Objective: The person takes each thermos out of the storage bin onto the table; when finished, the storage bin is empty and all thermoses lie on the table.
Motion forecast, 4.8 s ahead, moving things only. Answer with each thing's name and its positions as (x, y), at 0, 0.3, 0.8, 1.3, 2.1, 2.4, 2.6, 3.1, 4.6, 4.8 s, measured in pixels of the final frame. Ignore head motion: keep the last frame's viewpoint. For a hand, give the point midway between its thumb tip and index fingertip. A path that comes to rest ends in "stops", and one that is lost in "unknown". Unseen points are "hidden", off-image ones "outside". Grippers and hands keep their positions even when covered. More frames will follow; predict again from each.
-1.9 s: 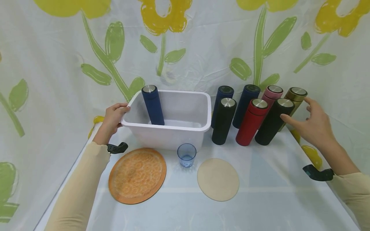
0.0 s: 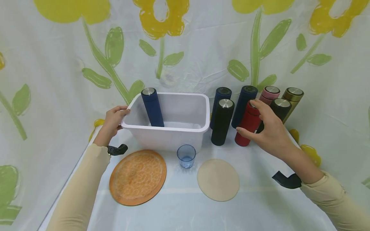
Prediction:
right hand: (244, 116) (236, 117) (223, 114) (215, 110) (196, 104) (189, 100) (185, 99) (175, 96) (156, 90) (154, 90)

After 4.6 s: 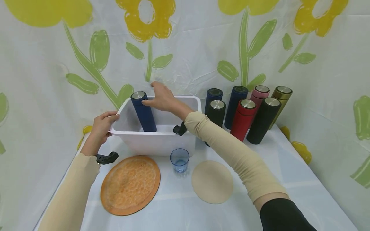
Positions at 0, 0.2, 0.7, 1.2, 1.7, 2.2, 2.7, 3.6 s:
dark blue thermos with silver lid: (144, 112) (144, 112) (144, 112) (145, 113) (146, 113) (149, 113) (148, 109) (157, 93)
right hand: (145, 93) (143, 94) (140, 96) (135, 100) (137, 102) (141, 102) (140, 96) (150, 76)

